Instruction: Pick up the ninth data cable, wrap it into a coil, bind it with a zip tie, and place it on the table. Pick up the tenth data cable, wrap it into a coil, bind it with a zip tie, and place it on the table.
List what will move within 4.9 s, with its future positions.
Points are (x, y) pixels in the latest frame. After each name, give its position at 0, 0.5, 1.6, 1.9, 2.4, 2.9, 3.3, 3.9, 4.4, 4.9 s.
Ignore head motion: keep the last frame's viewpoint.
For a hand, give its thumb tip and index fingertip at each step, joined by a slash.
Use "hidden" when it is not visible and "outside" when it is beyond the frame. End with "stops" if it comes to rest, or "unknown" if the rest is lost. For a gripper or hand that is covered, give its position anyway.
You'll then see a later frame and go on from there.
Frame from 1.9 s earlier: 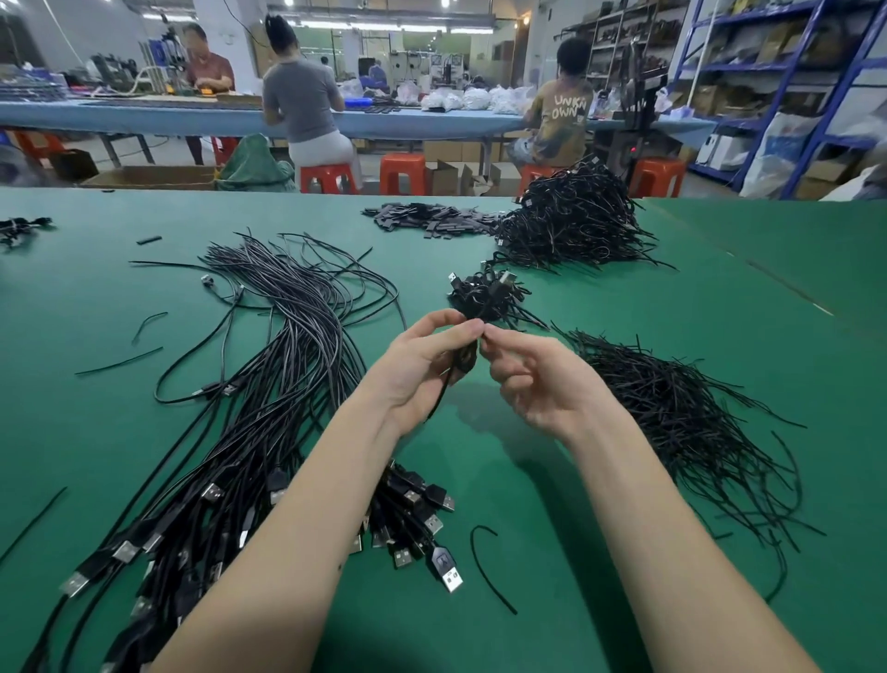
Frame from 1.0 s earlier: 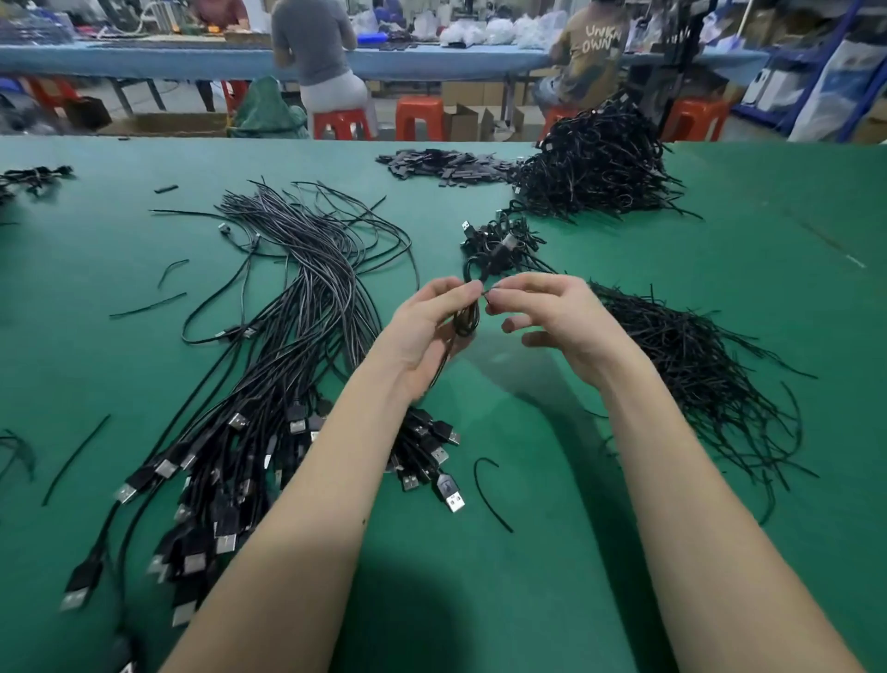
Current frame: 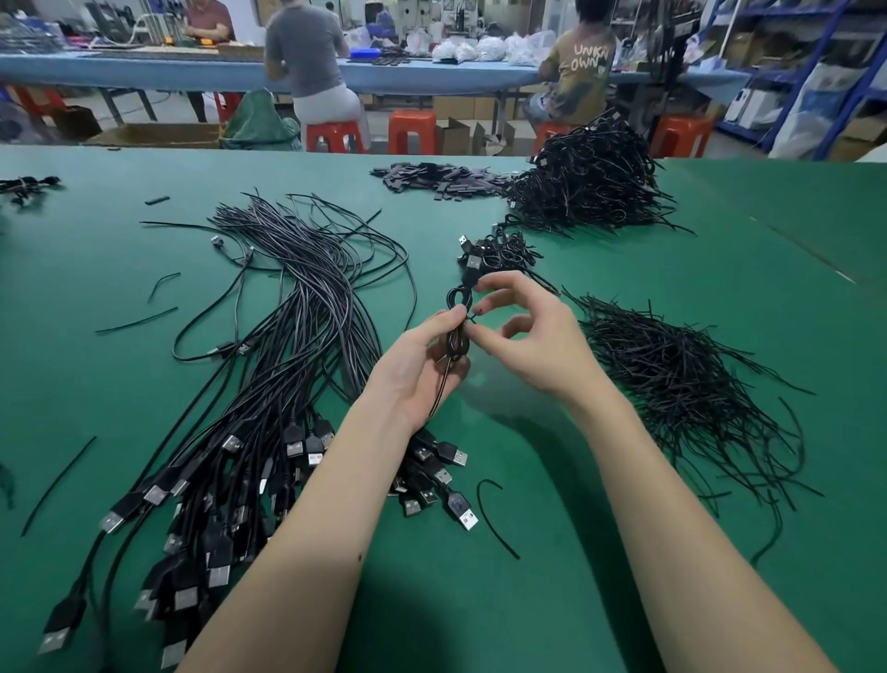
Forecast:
black USB data cable: (457, 326) (458, 328) (467, 322) (464, 276) (479, 253) (472, 257) hidden hidden hidden hidden
black USB data cable: hidden hidden hidden hidden hidden hidden hidden (449, 403) (535, 283) (530, 333)
left hand: (469, 315)/(459, 318) (468, 317)/(464, 321) (475, 317)/(459, 317) (464, 262)/(453, 269) (474, 264)/(468, 261) (457, 314)/(474, 314) (452, 323)/(475, 336) (469, 317)/(485, 346) (550, 280)/(540, 323) (445, 253)/(449, 262)
right hand: (471, 323)/(476, 293) (475, 321)/(471, 337) (480, 325)/(485, 333) (497, 312)/(483, 343) (489, 324)/(474, 356) (486, 328)/(476, 361) (457, 364)/(471, 381) (470, 411)/(465, 400) (571, 250)/(510, 283) (524, 313)/(493, 341)

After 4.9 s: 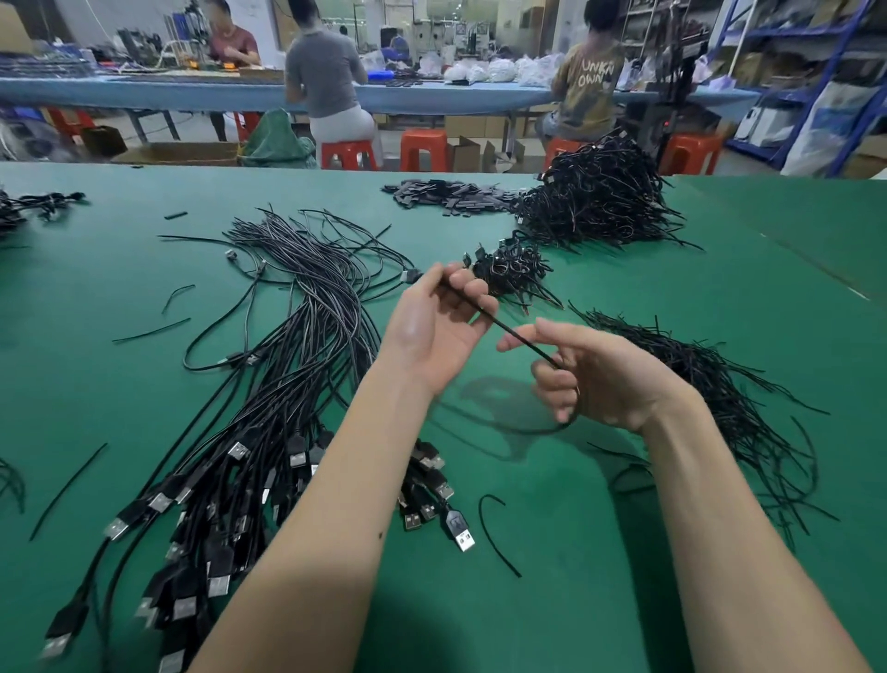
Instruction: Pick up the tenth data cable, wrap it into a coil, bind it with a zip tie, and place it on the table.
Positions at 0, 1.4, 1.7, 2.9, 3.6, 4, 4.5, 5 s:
black USB data cable: (534, 347) (495, 351) (539, 339) (487, 318) (505, 324) (511, 318) (507, 313) (538, 320)
left hand: (451, 267)/(454, 275) (512, 299)/(549, 341) (500, 300)/(522, 332) (476, 275)/(522, 278) (487, 290)/(506, 311) (490, 291)/(511, 315) (501, 308)/(505, 321) (526, 319)/(529, 320)
right hand: (527, 327)/(497, 354) (545, 304)/(547, 315) (515, 298)/(518, 297) (504, 367)/(497, 360) (522, 302)/(515, 300) (524, 301)/(518, 297) (516, 300)/(505, 295) (523, 298)/(527, 305)

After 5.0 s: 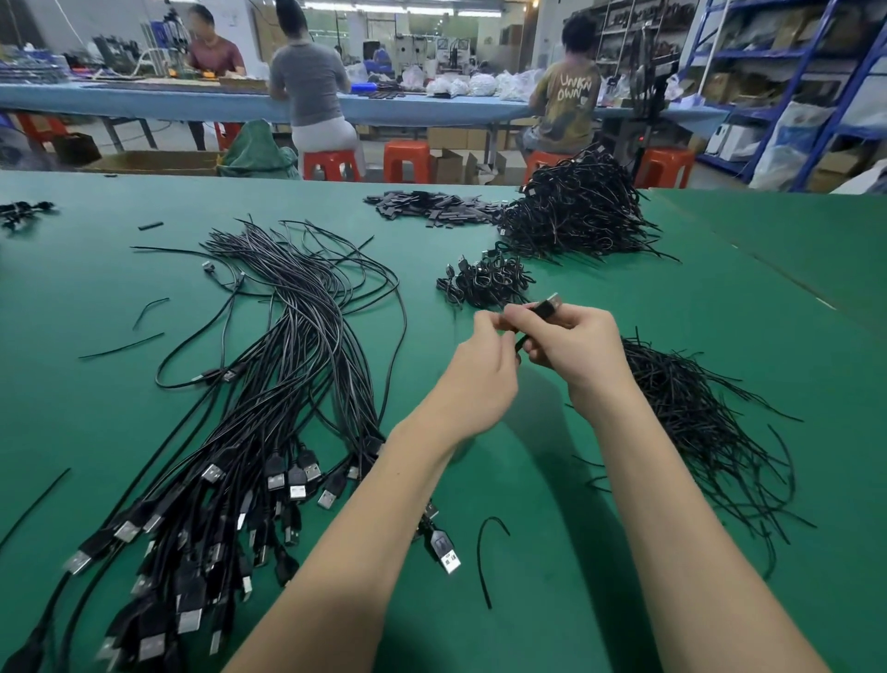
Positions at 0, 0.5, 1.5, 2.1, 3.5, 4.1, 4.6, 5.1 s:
black USB data cable: (521, 333) (487, 329) (493, 336) (491, 331) (505, 350) (519, 358) (488, 341) (490, 338)
short black tie: hidden hidden hidden (604, 333) (521, 351) (513, 342) (499, 332) (502, 319)
left hand: (509, 332)/(512, 333) (468, 328)/(467, 335) (474, 334)/(476, 341) (470, 333)/(473, 338) (502, 340)/(492, 345) (506, 358)/(501, 352) (500, 340)/(499, 336) (500, 317)/(501, 321)
right hand: (506, 312)/(510, 319) (557, 378)/(563, 381) (598, 354)/(589, 353) (616, 338)/(602, 328) (521, 356)/(530, 332) (520, 333)/(541, 322) (506, 338)/(507, 332) (507, 317)/(508, 320)

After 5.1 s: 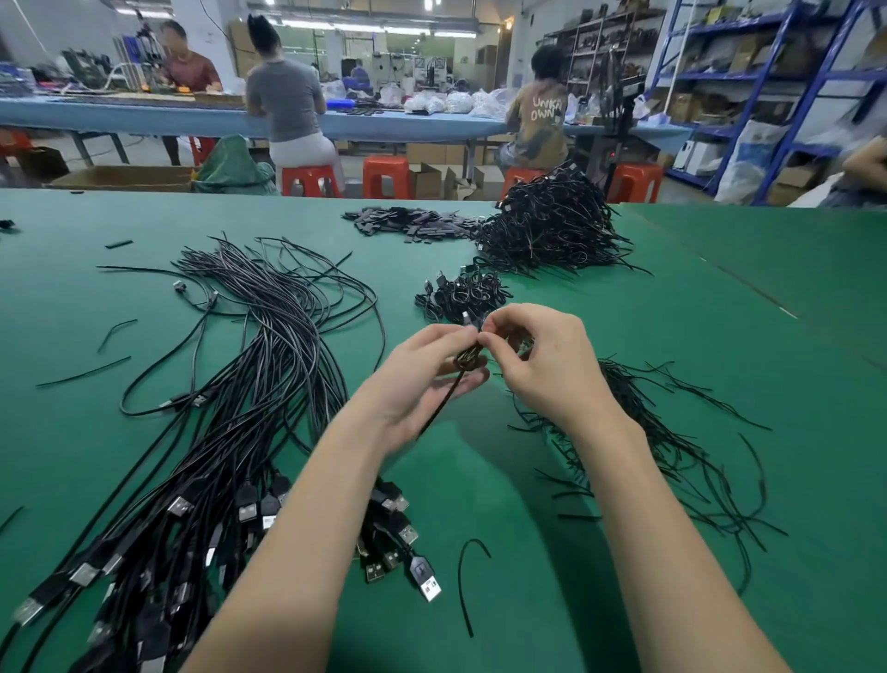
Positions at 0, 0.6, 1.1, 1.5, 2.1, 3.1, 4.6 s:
black USB data cable: (467, 357) (435, 355) (433, 353) (426, 352) (430, 359) (433, 356) (448, 293)
short black tie: (478, 337) (461, 337) (454, 333) (447, 338) (451, 345) (444, 350) hidden
left hand: (476, 335)/(478, 339) (460, 330)/(434, 326) (453, 331)/(430, 329) (444, 331)/(421, 336) (446, 337)/(424, 341) (443, 341)/(431, 348) (450, 287)/(437, 294)
right hand: (484, 335)/(484, 338) (472, 340)/(471, 321) (463, 332)/(460, 340) (455, 365)/(451, 333) (458, 348)/(457, 340) (449, 354)/(452, 351) (437, 361)/(434, 378)

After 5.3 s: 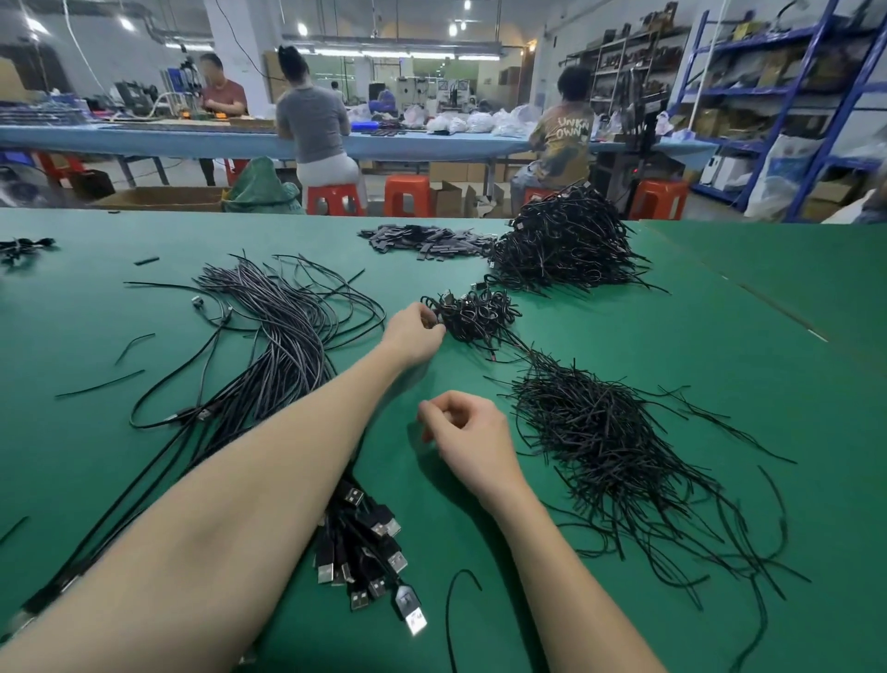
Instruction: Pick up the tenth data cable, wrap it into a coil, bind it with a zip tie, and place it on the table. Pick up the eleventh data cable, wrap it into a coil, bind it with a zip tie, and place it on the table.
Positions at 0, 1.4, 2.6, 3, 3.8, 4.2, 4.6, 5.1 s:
black USB data cable: (442, 314) (420, 321) stops
black USB data cable: hidden (383, 466) (422, 390) (439, 414) (402, 378) (436, 397) (420, 363) (398, 340)
left hand: (441, 327)/(434, 323) (402, 367)/(413, 406) (386, 307)/(391, 325) (352, 297)/(336, 327) (394, 315)/(448, 327) (447, 365)/(481, 395) (408, 319)/(453, 329) (376, 296)/(429, 292)
right hand: (425, 405)/(420, 427) (402, 467)/(393, 468) (457, 328)/(402, 381) (479, 425)/(468, 420) (451, 422)/(464, 403) (468, 363)/(472, 320) (447, 380)/(445, 372) (445, 427)/(447, 451)

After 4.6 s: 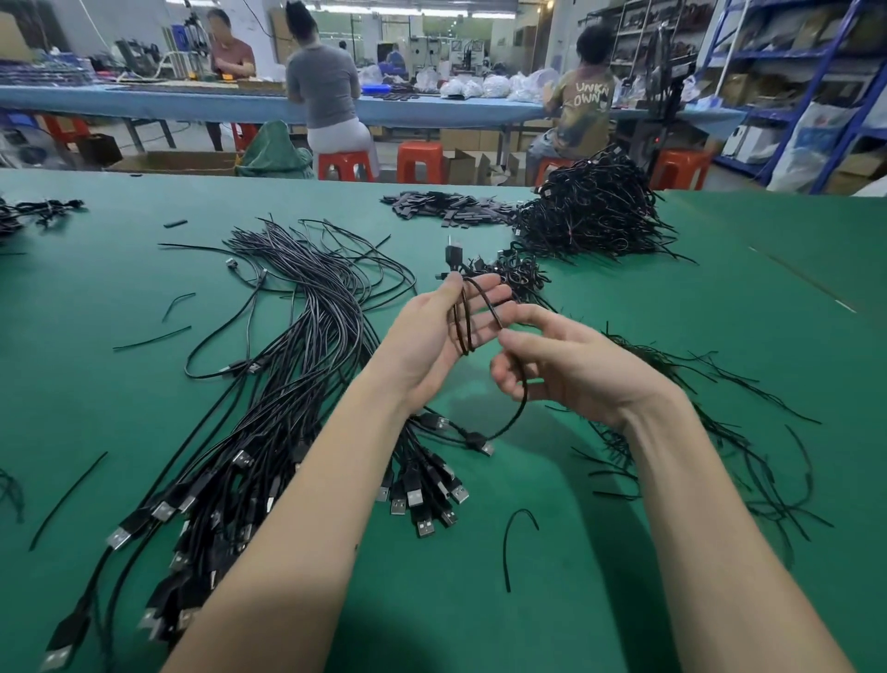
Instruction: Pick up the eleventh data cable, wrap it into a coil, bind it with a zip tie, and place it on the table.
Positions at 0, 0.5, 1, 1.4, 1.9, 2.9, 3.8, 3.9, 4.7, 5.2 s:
black USB data cable: (468, 319) (448, 297) (486, 374) (476, 333) (483, 330) (491, 321) (520, 339) (520, 340) (487, 318) (492, 320)
short black tie: hidden hidden hidden hidden hidden hidden hidden hidden (526, 340) (496, 306)
left hand: (456, 278)/(499, 288) (428, 254)/(480, 250) (513, 333)/(550, 370) (473, 297)/(506, 310) (468, 282)/(476, 301) (480, 311)/(491, 317) (512, 328)/(512, 323) (510, 331)/(507, 327) (478, 320)/(475, 320) (482, 318)/(481, 322)
right hand: (499, 334)/(494, 328) (492, 380)/(490, 404) (525, 335)/(537, 328) (515, 346)/(502, 332) (505, 346)/(508, 334) (500, 316)/(500, 310) (522, 314)/(531, 308) (520, 317)/(531, 313) (535, 342)/(533, 346) (506, 305)/(511, 284)

